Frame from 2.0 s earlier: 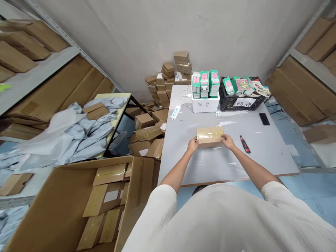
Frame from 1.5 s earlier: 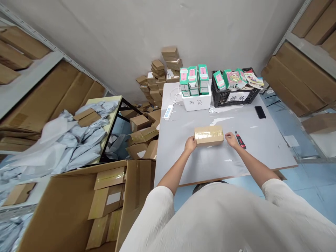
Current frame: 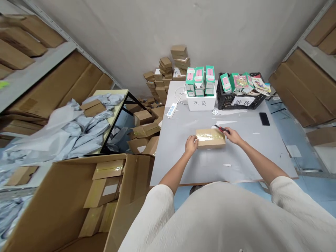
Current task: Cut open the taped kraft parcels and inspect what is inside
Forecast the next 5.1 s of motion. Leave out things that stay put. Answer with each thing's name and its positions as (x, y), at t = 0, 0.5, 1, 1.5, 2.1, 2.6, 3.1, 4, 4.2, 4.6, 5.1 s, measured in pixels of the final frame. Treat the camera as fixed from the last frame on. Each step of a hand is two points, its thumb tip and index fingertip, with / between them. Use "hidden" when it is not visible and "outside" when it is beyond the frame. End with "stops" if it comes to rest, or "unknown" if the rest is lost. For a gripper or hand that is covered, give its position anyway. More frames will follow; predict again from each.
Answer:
red and black utility knife: (223, 130) (208, 136) (206, 135) (206, 135) (207, 135) (219, 134) (226, 135) (231, 135) stops
left hand: (197, 140)/(198, 139) (199, 139)/(198, 136) (200, 139)/(199, 135) (199, 139)/(201, 135) (199, 139)/(200, 134) (198, 140)/(199, 135) (197, 140)/(198, 135) (214, 145)/(215, 139) stops
right hand: (224, 131)/(222, 130) (210, 136)/(209, 136) (209, 136)/(210, 136) (210, 136)/(209, 137) (211, 135)/(211, 136) (223, 134)/(221, 135) (230, 134)/(228, 135) (233, 135)/(231, 135) (233, 135)/(231, 136) (233, 135)/(231, 136) (231, 139)/(229, 139)

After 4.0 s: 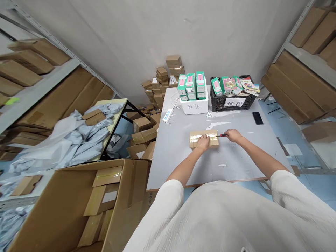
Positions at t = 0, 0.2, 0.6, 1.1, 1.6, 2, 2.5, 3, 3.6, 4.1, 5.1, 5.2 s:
red and black utility knife: (225, 135) (225, 136) (224, 135) (224, 137) (226, 141) (225, 138) (227, 142) (227, 142) (227, 143) (227, 145) (226, 142) (226, 142)
left hand: (209, 147)/(210, 140) (209, 148)/(209, 139) (209, 148)/(210, 139) (208, 149)/(209, 140) (209, 149)/(209, 140) (208, 149)/(209, 140) (208, 149)/(209, 141) (208, 149)/(210, 140) (208, 150)/(209, 141) (207, 149)/(209, 141) (210, 139)/(213, 133) (210, 140)/(213, 132)
right hand: (227, 135)/(225, 136) (227, 135)/(225, 136) (227, 135)/(225, 136) (225, 139)/(224, 140) (226, 142)/(226, 143) (225, 142)/(225, 142) (224, 144)/(227, 144) (224, 145)/(225, 146) (224, 146)/(226, 146) (224, 147)/(226, 148) (226, 144)/(223, 141) (226, 144)/(224, 140)

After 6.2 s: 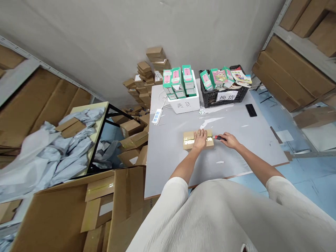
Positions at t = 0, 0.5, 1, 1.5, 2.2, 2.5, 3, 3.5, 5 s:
red and black utility knife: (220, 138) (221, 136) (209, 131) (205, 134) (201, 128) (198, 127) (207, 134) (211, 133) (214, 137)
left hand: (205, 138)/(207, 130) (206, 139)/(207, 131) (202, 147)/(199, 138) (189, 145)/(191, 143) (203, 144)/(195, 136) (205, 150)/(196, 137) (192, 151)/(197, 136) (200, 147)/(201, 138) (202, 148)/(202, 138)
right hand: (221, 140)/(219, 136) (222, 138)/(219, 134) (209, 133)/(208, 131) (205, 137)/(206, 135) (202, 131)/(202, 131) (199, 129)/(200, 129) (207, 136)/(208, 136) (212, 134)/(212, 137) (214, 141)/(215, 140)

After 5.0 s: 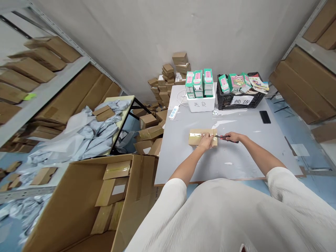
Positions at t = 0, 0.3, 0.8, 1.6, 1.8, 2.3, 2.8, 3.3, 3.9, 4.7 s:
red and black utility knife: (225, 138) (226, 139) (229, 138) (225, 137) (225, 137) (226, 138) (225, 136) (231, 133) (237, 139) (234, 138)
left hand: (212, 146)/(213, 137) (212, 146)/(214, 137) (212, 143)/(213, 132) (211, 135)/(212, 128) (211, 135)/(212, 129) (211, 135)/(212, 129) (211, 136)/(212, 130) (210, 137)/(210, 131) (210, 140)/(207, 133) (196, 142)/(193, 134)
right hand: (224, 141)/(225, 140) (224, 142)/(225, 141) (225, 138)/(226, 139) (226, 140)/(223, 137) (225, 140)/(222, 136) (226, 141)/(224, 136) (227, 140)/(224, 137) (232, 138)/(232, 135) (236, 144)/(239, 142) (214, 138)/(211, 130)

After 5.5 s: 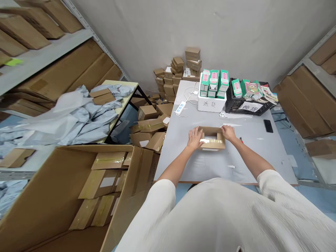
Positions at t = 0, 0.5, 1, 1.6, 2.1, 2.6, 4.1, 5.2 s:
book in white translucent wrap: hidden (211, 143) (211, 143) (211, 143) (211, 143) (211, 143) (211, 137) (212, 136)
left hand: (204, 142)/(203, 129) (204, 143)/(203, 131) (202, 138)/(202, 132) (202, 156)/(206, 138) (201, 154)/(206, 142) (195, 150)/(196, 133) (203, 149)/(203, 129) (201, 148)/(204, 128)
right hand: (222, 128)/(220, 130) (221, 137)/(219, 133) (221, 143)/(218, 133) (220, 154)/(218, 135) (221, 153)/(216, 141) (223, 150)/(222, 138) (208, 142)/(206, 140) (205, 145)/(201, 141)

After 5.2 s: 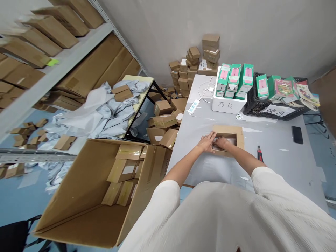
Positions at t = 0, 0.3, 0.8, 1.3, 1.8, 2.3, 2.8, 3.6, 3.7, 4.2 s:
book in white translucent wrap: (226, 143) (226, 143) (226, 144) (226, 143) (227, 142) (226, 143) (224, 143) (232, 140) (231, 143) (224, 137)
left hand: (213, 153)/(217, 132) (214, 153)/(216, 131) (214, 154)/(216, 132) (214, 153)/(215, 131) (214, 153)/(216, 131) (213, 153)/(215, 132) (214, 152)/(216, 130) (224, 142)/(219, 124) (226, 141)/(224, 133) (218, 135)/(214, 134)
right hand: (217, 149)/(213, 144) (218, 149)/(214, 146) (219, 149)/(214, 145) (220, 147)/(215, 145) (219, 147)/(214, 144) (218, 144)/(217, 144) (226, 141)/(224, 141) (234, 132)/(233, 132) (232, 133)/(230, 133) (235, 134)/(239, 125)

